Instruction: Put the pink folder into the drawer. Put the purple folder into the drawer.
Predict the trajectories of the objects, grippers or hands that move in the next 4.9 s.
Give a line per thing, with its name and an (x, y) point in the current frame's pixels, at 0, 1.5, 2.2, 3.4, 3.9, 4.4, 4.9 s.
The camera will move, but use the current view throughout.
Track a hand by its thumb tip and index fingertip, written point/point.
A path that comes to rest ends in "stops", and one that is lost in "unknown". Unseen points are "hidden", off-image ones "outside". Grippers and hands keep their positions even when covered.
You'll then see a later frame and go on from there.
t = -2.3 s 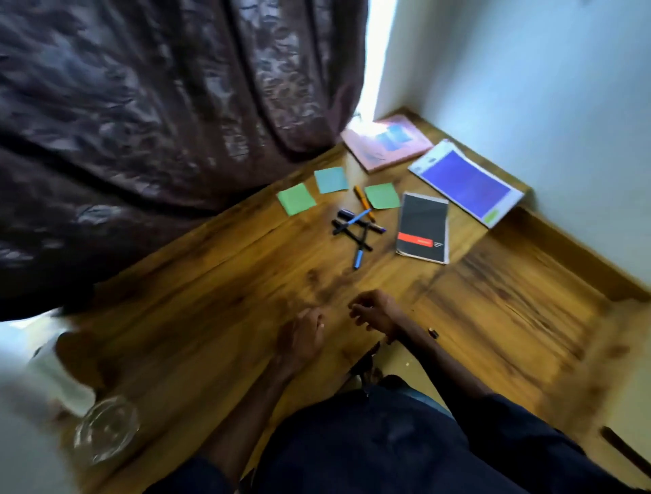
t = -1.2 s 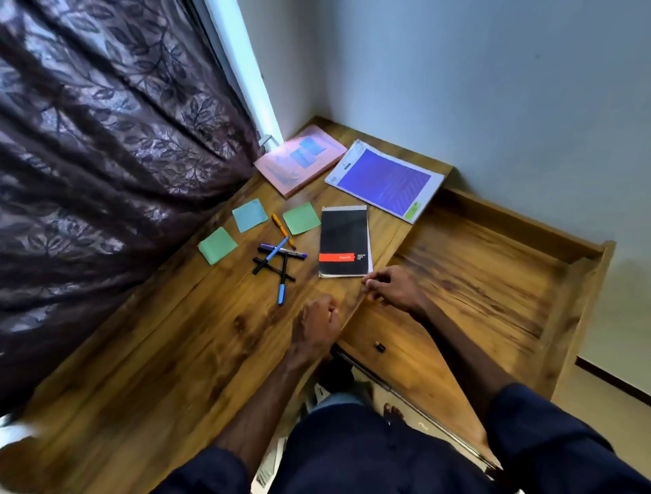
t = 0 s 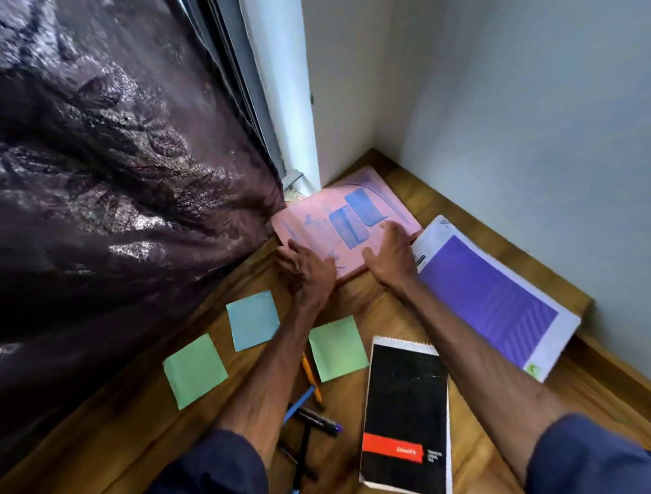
pink folder: (346, 224) (494, 310) outside (604, 443) (609, 459) stops
left hand: (333, 256)/(286, 244) (373, 278)/(382, 295) (583, 489)/(581, 472) (540, 470)/(538, 430) (558, 475)/(557, 427) (453, 394)/(459, 377) (406, 366)/(410, 351)
right hand: (367, 252)/(383, 233) (565, 334)/(572, 322) outside outside outside (525, 406)/(549, 390) (509, 371)/(555, 378)

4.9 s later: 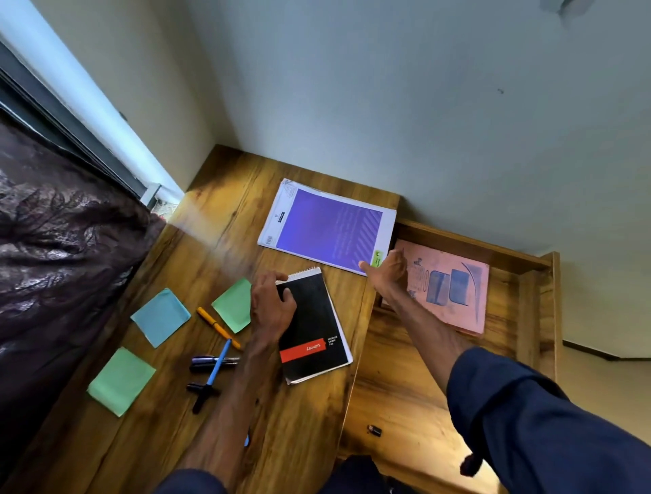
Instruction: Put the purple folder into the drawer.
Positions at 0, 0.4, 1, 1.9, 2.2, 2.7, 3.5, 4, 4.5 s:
purple folder: (328, 227) (329, 230) (348, 236) (425, 255) (421, 276) (419, 272) (460, 291) (443, 285) (442, 283)
left hand: (287, 289)/(286, 278) (295, 288)/(291, 274) (301, 251)/(307, 255) (382, 277)/(408, 262) (397, 300)/(423, 278) (361, 257)/(347, 237) (430, 282)/(413, 257) (409, 294)/(390, 273) (409, 290)/(394, 273)
right hand: (360, 263)/(390, 254) (362, 266)/(385, 261) (392, 265)/(398, 243) (540, 257)/(455, 245) (443, 293)/(444, 275) (497, 306)/(489, 283) (504, 294)/(509, 295) (485, 313)/(495, 306) (484, 314)/(494, 305)

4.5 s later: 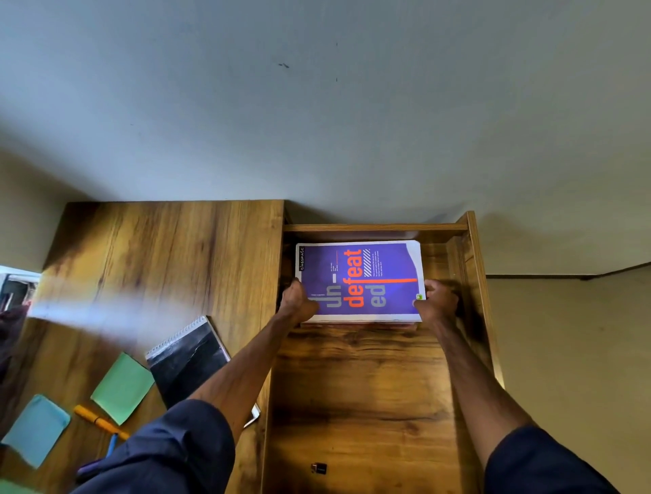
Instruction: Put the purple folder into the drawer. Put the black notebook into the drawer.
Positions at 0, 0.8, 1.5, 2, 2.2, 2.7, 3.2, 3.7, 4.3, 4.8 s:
black spiral notebook: (195, 371) (195, 371) (195, 371) (199, 385) (204, 383) (208, 380) (184, 362) (185, 363) (221, 346) (370, 350)
left hand: (321, 302)/(303, 287) (319, 311)/(303, 292) (275, 360)/(276, 338) (165, 407)/(156, 388) (179, 409)/(158, 389) (166, 386)/(161, 379) (133, 401)/(116, 402) (149, 402)/(150, 387) (202, 392)/(204, 386) (295, 398)/(300, 398)
right hand: (412, 301)/(422, 287) (413, 310)/(424, 293) (338, 371)/(334, 358) (232, 410)/(224, 399) (230, 416)/(228, 392) (240, 413)/(236, 391) (197, 363)/(204, 343) (201, 361)/(208, 341) (262, 363)/(266, 338) (409, 374)/(409, 346)

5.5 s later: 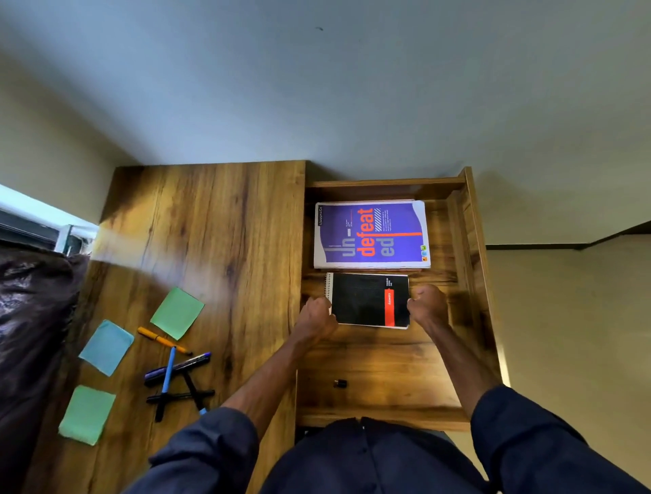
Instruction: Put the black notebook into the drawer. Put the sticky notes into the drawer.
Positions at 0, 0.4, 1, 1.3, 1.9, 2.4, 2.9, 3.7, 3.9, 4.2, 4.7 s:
black spiral notebook: (367, 299) (367, 300) (366, 298) (366, 299) (361, 299) (361, 299) (353, 292) stops
left hand: (332, 319)/(329, 304) (339, 328)/(332, 307) (337, 334)/(332, 313) (338, 333)/(332, 313) (334, 333)/(329, 314) (334, 333)/(329, 314) (333, 323)/(332, 304) (169, 388)/(175, 376) (155, 392)/(160, 378) (131, 384)/(137, 371) (127, 375)/(131, 364)
right hand: (410, 306)/(412, 303) (390, 325)/(397, 306) (395, 324)/(401, 302) (394, 324)/(401, 302) (387, 324)/(396, 302) (387, 325)/(395, 303) (379, 301)/(381, 286) (218, 353)/(212, 353) (192, 342)/(200, 340) (174, 312)/(193, 300) (172, 324)/(191, 293)

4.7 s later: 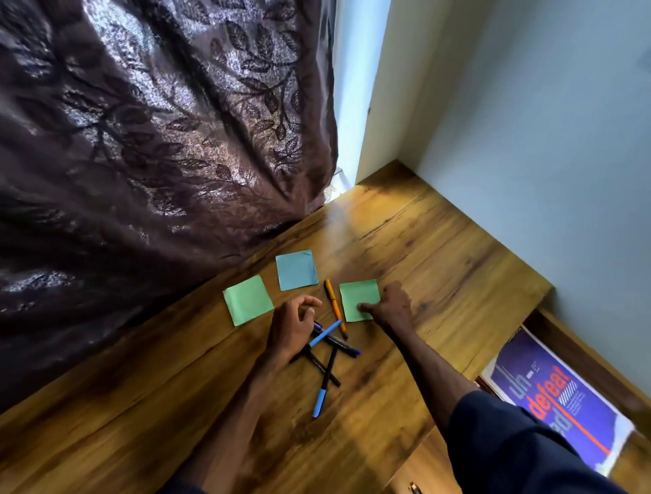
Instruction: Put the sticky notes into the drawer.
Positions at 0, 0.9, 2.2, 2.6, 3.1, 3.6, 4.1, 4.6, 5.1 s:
green sticky note pad: (360, 300) (384, 290) (542, 486) outside outside outside stops
blue sticky note pad: (297, 270) (304, 277) (499, 432) outside outside outside outside outside outside
left hand: (309, 310)/(319, 306) (297, 285)/(292, 270) (489, 427)/(483, 431) outside/(531, 484) outside outside outside/(514, 487) outside outside
right hand: (356, 304)/(384, 295) (382, 290)/(384, 292) outside outside outside outside outside outside outside

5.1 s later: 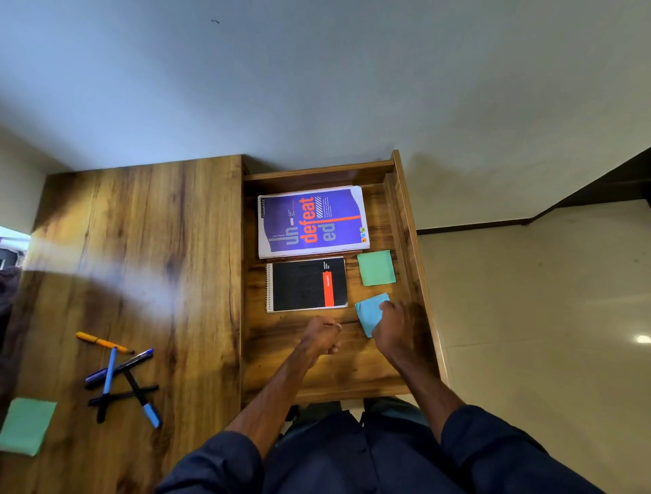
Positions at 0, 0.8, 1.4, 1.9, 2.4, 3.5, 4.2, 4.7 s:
blue sticky note pad: (373, 314) (386, 306) stops
green sticky note pad: (26, 426) (26, 426) (26, 426) (26, 426) (26, 426) (54, 434) (252, 332) (377, 338)
left hand: (337, 326)/(339, 327) (334, 330)/(335, 328) (328, 338)/(331, 337) (217, 362)/(222, 356) (34, 465)/(25, 460) (53, 458)/(36, 468) (237, 360)/(231, 353) (321, 348)/(321, 343)
right hand: (372, 332)/(383, 307) (374, 333)/(375, 308) (372, 328)/(375, 307) (238, 335)/(227, 331) (93, 425)/(82, 428) (131, 410)/(116, 419) (267, 330)/(265, 330) (380, 351)/(392, 330)

